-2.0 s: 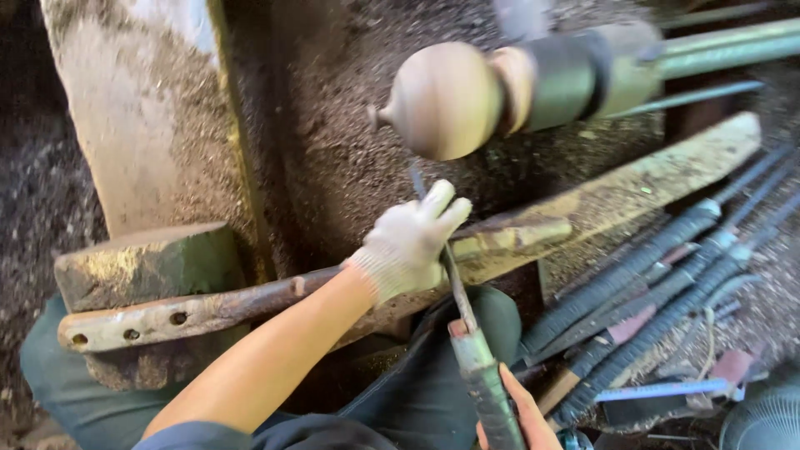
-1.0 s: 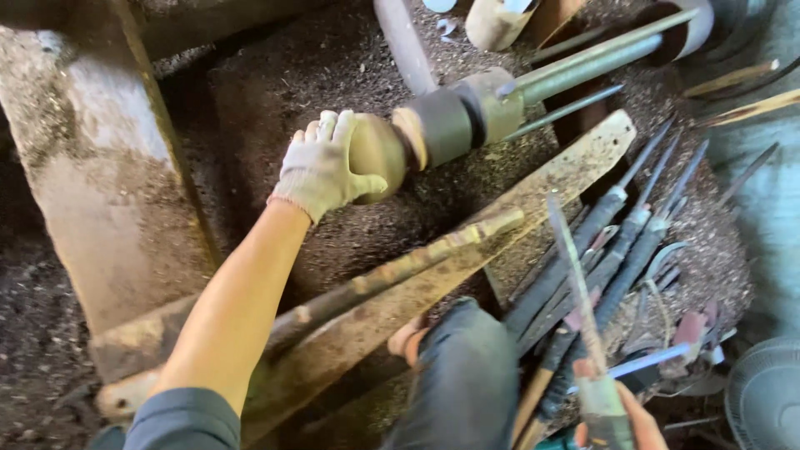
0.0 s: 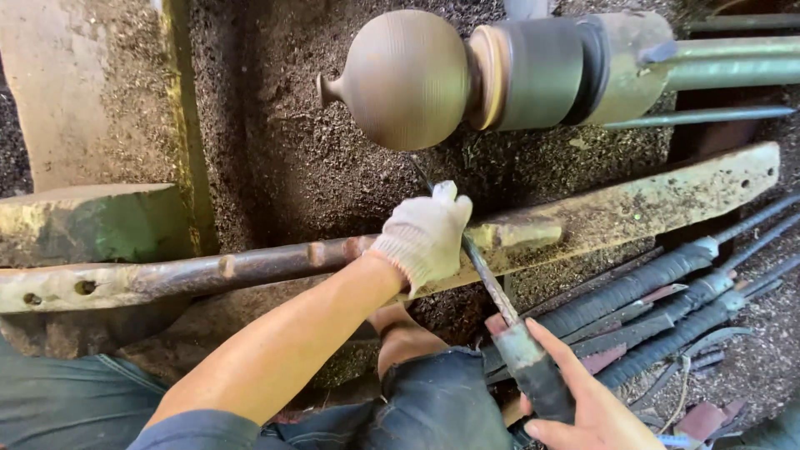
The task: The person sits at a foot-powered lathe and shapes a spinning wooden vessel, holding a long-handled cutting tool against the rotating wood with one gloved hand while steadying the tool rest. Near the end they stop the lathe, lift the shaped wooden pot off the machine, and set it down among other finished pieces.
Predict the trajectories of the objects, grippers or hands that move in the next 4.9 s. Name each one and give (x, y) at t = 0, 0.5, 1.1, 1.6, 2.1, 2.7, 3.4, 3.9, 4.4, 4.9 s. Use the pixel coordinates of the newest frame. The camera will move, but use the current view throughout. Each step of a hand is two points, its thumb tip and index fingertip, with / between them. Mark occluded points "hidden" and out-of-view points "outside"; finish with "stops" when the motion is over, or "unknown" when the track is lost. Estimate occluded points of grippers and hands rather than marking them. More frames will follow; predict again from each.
long-handled turning chisel with wrapped grip: (510, 323) (503, 315) (477, 328) (464, 328) (490, 316) (499, 305) (469, 320) (554, 312) (573, 287) (561, 291)
notched wooden tool rest bar: (288, 261) (285, 251) (257, 235) (251, 237) (252, 234) (249, 234) (254, 234) (315, 234) (326, 215) (315, 210)
left hand: (447, 242)/(459, 215) (450, 248)/(441, 230) (442, 248)/(441, 228) (436, 251)/(440, 226) (446, 240)/(442, 223) (451, 237)/(446, 219) (437, 245)/(441, 222) (471, 222)/(485, 195) (483, 212)/(484, 191) (487, 214)/(487, 188)
right hand: (533, 430)/(533, 332) (523, 419)/(514, 319) (483, 432)/(498, 339) (466, 427)/(482, 337) (501, 422)/(511, 328) (525, 416)/(528, 321) (474, 422)/(486, 332) (591, 434)/(579, 332) (641, 405)/(610, 313) (611, 415)/(596, 328)

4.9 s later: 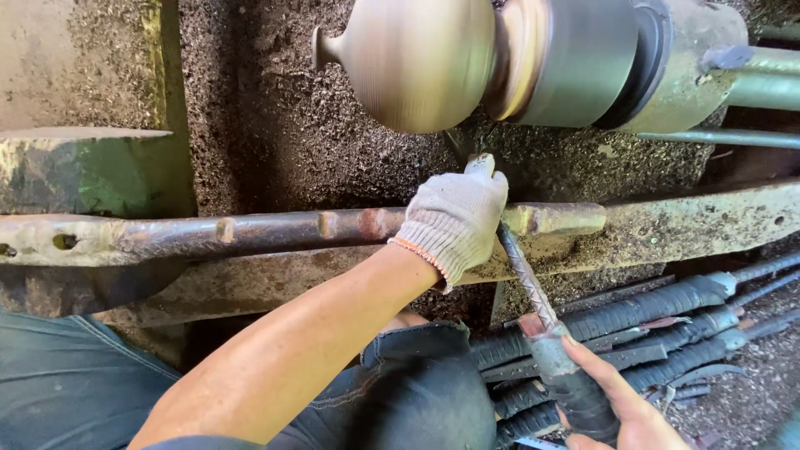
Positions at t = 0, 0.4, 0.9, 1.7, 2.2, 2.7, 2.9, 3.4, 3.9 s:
long-handled turning chisel with wrapped grip: (542, 318) (533, 323) (520, 326) (539, 319) (549, 311) (523, 314) (513, 319) (516, 323) (540, 318)
left hand: (482, 228)/(486, 201) (483, 222)/(486, 202) (481, 219)/(487, 198) (485, 218)/(488, 195) (487, 218)/(489, 198) (480, 212)/(487, 196) (476, 217)/(486, 197) stops
right hand: (567, 442)/(567, 353) (545, 444)/(550, 355) (527, 445)/(537, 353) (560, 436)/(551, 347) (571, 427)/(563, 345) (530, 422)/(526, 346) (515, 424)/(515, 351) (521, 428)/(519, 348) (558, 432)/(545, 350)

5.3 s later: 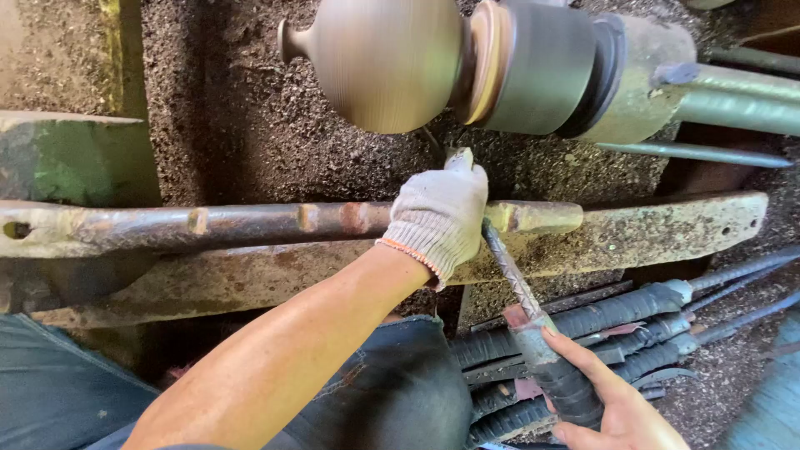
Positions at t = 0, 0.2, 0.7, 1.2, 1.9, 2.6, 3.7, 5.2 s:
long-handled turning chisel with wrapped grip: (529, 312) (526, 313) (515, 314) (510, 317) (527, 314) (524, 313) (506, 320) (469, 393)
notched wooden tool rest bar: (272, 221) (270, 228) (269, 228) (270, 228) (271, 224) (275, 225) (270, 220) (307, 219)
left hand: (459, 213)/(463, 195) (460, 213)/(464, 190) (462, 219)/(466, 191) (462, 214)/(468, 187) (463, 212)/(467, 190) (465, 209)/(470, 183) (461, 214)/(471, 189) (457, 256)/(503, 223)
right hand: (559, 434)/(548, 345) (547, 432)/(540, 342) (533, 435)/(530, 351) (523, 436)/(524, 354) (555, 427)/(540, 342) (542, 429)/(536, 345) (512, 436)/(517, 357) outside/(476, 418)

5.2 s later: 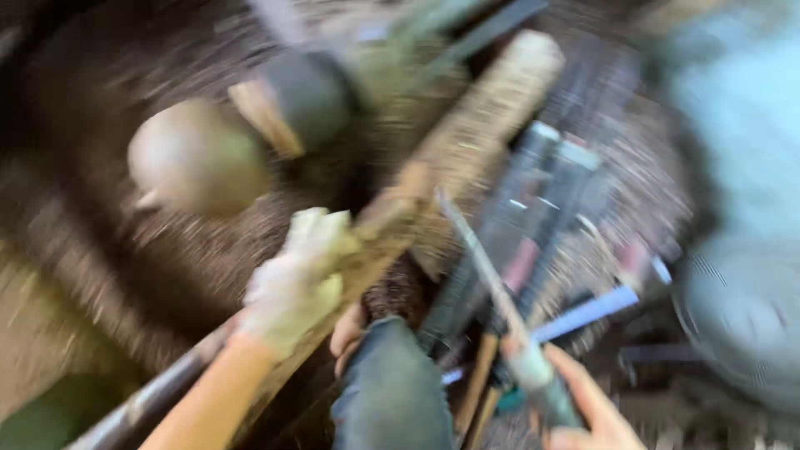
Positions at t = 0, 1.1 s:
long-handled turning chisel with wrapped grip: (520, 342) (545, 270)
notched wooden tool rest bar: (225, 340) (269, 273)
left hand: (341, 271)/(341, 224) (242, 250)/(162, 190)
right hand: (554, 420)/(547, 356) (494, 338)/(505, 315)

